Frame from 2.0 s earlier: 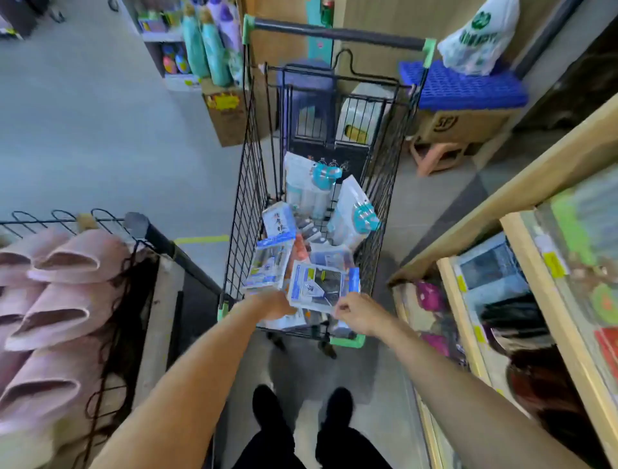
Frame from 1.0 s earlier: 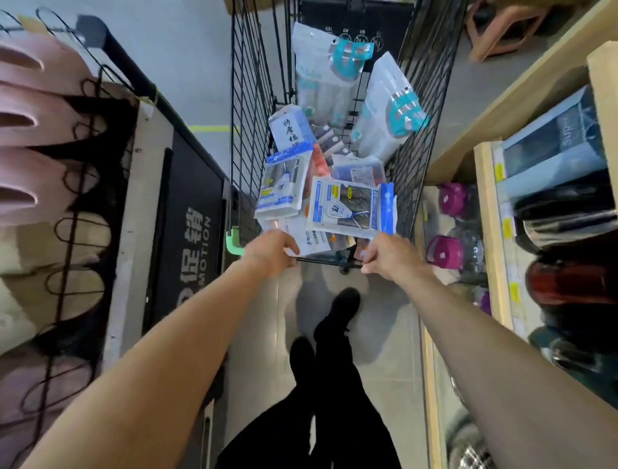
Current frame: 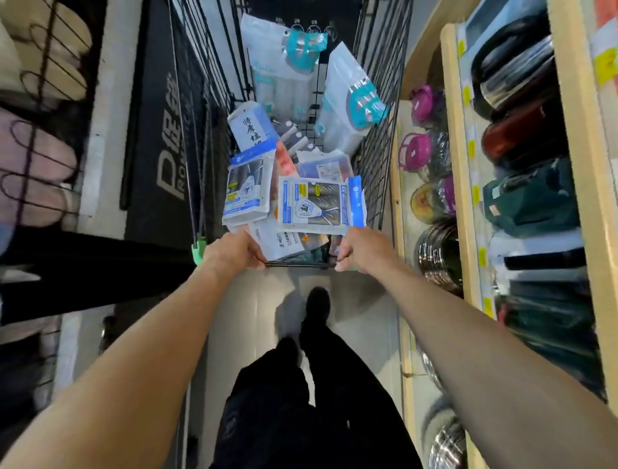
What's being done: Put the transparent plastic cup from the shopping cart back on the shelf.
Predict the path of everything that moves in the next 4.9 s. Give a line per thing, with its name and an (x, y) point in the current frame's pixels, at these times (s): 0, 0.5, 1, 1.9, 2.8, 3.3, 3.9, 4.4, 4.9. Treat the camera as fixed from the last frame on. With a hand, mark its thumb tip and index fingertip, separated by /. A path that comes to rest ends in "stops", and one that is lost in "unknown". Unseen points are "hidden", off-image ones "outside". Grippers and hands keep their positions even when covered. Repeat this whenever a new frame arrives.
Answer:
black wire shopping cart: (295, 121) (287, 281) (296, 375) (270, 348) stops
pack of transparent plastic cups: (282, 68) (282, 68) (282, 68) (251, 255) (334, 273) (251, 266) (482, 429) outside outside
pack of transparent plastic cups: (350, 102) (350, 102) (350, 102) (330, 281) (320, 322) (316, 323) (465, 456) outside outside
left hand: (261, 267)/(263, 260) (271, 394)/(273, 387) outside (245, 293)/(225, 271) (283, 300)/(282, 285) (242, 313)/(234, 290) outside outside outside
right hand: (335, 271)/(338, 261) (349, 391)/(354, 378) outside/(358, 461) (316, 329)/(335, 318) (323, 391)/(351, 383) (317, 408)/(335, 402) outside outside outside

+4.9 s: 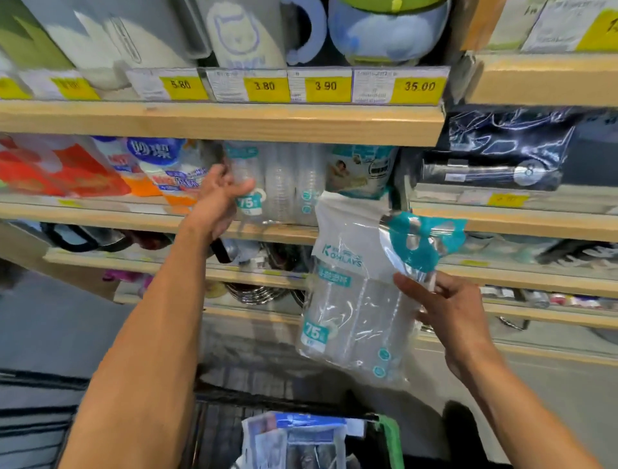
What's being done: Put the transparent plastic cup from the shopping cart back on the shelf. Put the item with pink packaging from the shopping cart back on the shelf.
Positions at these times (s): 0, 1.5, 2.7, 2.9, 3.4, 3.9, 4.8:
black wire shopping cart: (212, 435) (212, 435) (212, 435) (212, 435) (212, 435) (212, 435) outside
pack of transparent plastic cups: (275, 179) (255, 173) stops
pack of transparent plastic cups: (372, 285) (350, 195) (354, 178) (352, 173) (358, 187) stops
left hand: (253, 191)/(242, 175) (241, 190)/(211, 189) (342, 186)/(306, 190) (340, 188)/(307, 187) (322, 207)/(324, 215) (218, 422)/(221, 421) outside
right hand: (396, 278)/(398, 276) (377, 186)/(381, 181) (386, 139)/(394, 139) (384, 134)/(396, 132) (382, 228)/(384, 217) (275, 403)/(277, 391) (377, 434)/(357, 434)

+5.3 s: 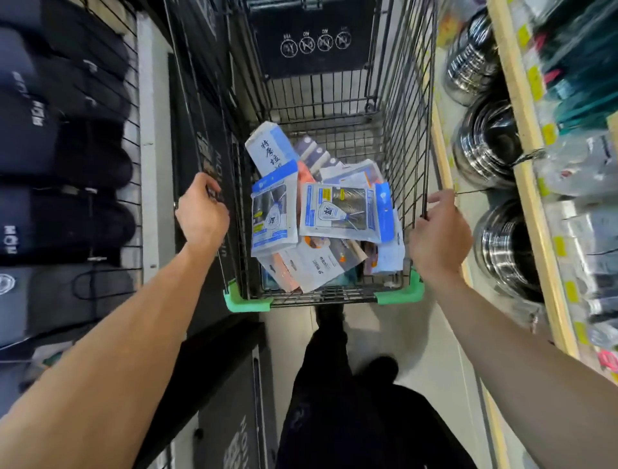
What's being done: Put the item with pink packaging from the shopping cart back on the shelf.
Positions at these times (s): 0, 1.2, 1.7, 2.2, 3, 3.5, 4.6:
black wire shopping cart: (319, 160) (345, 295) stops
pink and blue garbage bag pack: (277, 158) (297, 266) (290, 268) (304, 226) outside outside outside
left hand: (206, 210)/(218, 193) (294, 278)/(276, 277) (294, 276)/(284, 277) (299, 232)/(283, 221) outside/(603, 236) outside outside
right hand: (425, 223)/(433, 200) (359, 307)/(359, 298) (340, 318)/(342, 313) (352, 311)/(360, 299) outside outside outside

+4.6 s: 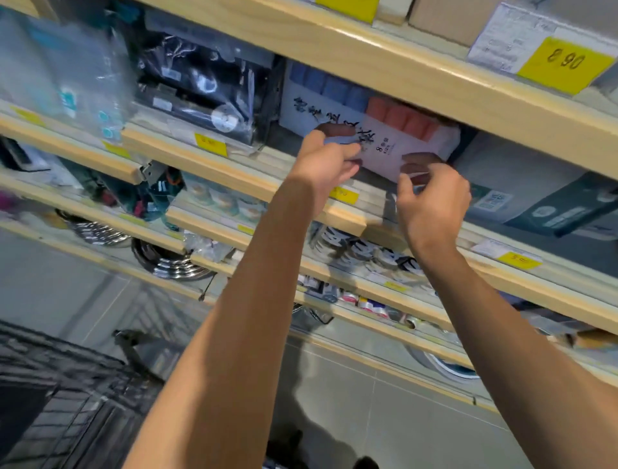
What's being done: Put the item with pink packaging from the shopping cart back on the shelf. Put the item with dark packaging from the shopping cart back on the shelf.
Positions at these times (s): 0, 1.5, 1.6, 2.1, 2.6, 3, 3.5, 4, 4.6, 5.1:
pink and blue garbage bag pack: (367, 126) hidden hidden hidden (340, 134) (340, 134) hidden hidden hidden hidden
dark purple multi-roll pack: hidden outside outside outside outside (233, 265) (358, 144) (369, 146) (375, 139) hidden
left hand: (352, 153)/(351, 139) outside outside outside outside (148, 261)/(137, 232) (300, 108)/(277, 109) (287, 112)/(270, 103) (242, 191)/(239, 182) outside
right hand: (410, 170)/(410, 171) outside outside outside (131, 427)/(141, 405) (314, 291)/(328, 272) (424, 148)/(437, 167) (408, 155)/(435, 148) (318, 204)/(347, 194) outside

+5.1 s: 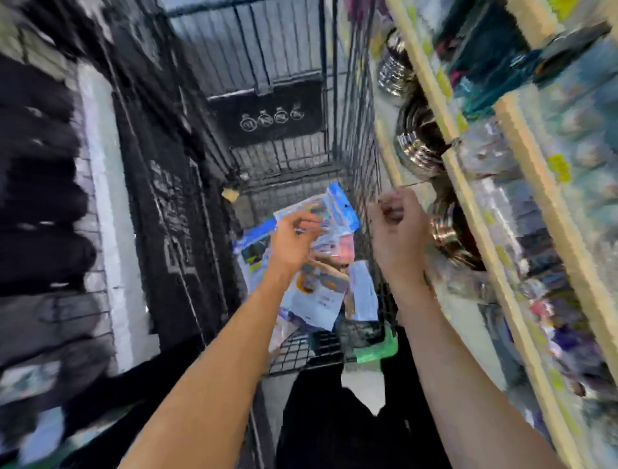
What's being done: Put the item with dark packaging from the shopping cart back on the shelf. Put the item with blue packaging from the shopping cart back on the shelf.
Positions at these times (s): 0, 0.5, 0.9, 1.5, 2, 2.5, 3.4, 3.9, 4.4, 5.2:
black wire shopping cart: (285, 203) (285, 203) (285, 203) (308, 257) (319, 314) stops
blue and white drawstring bag pouch: (256, 251) (265, 254) (267, 258) (274, 271) (293, 322) (293, 322) (285, 333) (307, 378) stops
blue and white drawstring bag pouch: (319, 215) (319, 215) (319, 215) (319, 215) (346, 275) (341, 311) (333, 300) (337, 331) stops
peach pack with purple and blue rolls: (286, 349) (286, 349) (286, 349) (286, 349) (286, 349) (286, 349) (286, 349) (298, 413) (307, 422) (280, 351)
white pack with pink rolls: (361, 292) (361, 292) (361, 292) (361, 292) (361, 292) (361, 292) (361, 292) (361, 292) (383, 420) (375, 424)
white and grey pack with orange circle: (317, 293) (317, 293) (317, 293) (317, 293) (317, 293) (317, 293) (317, 293) (338, 375) (340, 389) (340, 389)
left hand: (312, 235)/(317, 229) (268, 273)/(255, 272) (266, 278)/(248, 283) (275, 297)/(259, 290) (329, 285)/(317, 285) (327, 324)/(323, 316) (312, 340)/(297, 316) (288, 401)/(281, 382) (311, 409)/(303, 376) (274, 369)/(272, 370)
right hand: (373, 206)/(380, 199) (330, 259)/(332, 261) (331, 295)/(328, 287) (333, 382)/(345, 382) (361, 349)/(365, 345) (355, 327)/(351, 331) (345, 304)/(351, 297) (344, 380)/(349, 347) (377, 375)/(373, 358) (364, 387)/(358, 369)

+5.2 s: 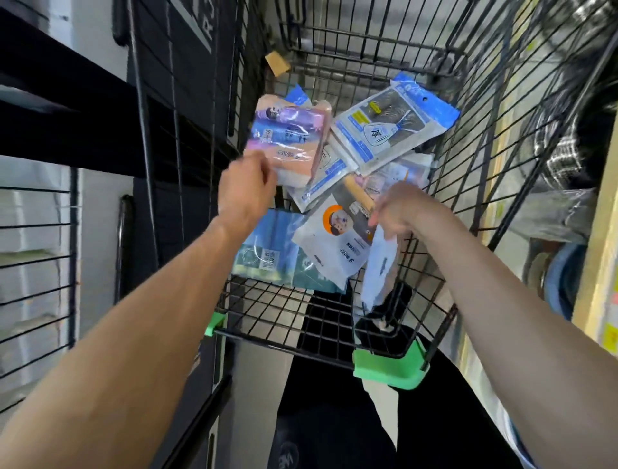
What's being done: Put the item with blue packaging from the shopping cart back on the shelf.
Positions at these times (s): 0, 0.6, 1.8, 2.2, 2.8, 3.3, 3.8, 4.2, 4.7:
black wire shopping cart: (343, 160) (343, 160) (343, 160) (343, 160) (343, 160) (343, 160) (343, 160) (343, 160) (341, 100)
blue and teal garbage bag pack: (285, 251) (287, 252) (348, 160) outside hidden hidden hidden hidden hidden
peach pack with purple and blue rolls: (288, 137) (293, 113) stops
white pack with pink rolls: (380, 266) (385, 155) hidden (410, 169) stops
left hand: (270, 167)/(267, 171) (272, 246)/(270, 209) (201, 101)/(222, 18) outside unknown
right hand: (378, 235)/(377, 218) (344, 181)/(343, 152) (400, 208)/(425, 161) outside unknown

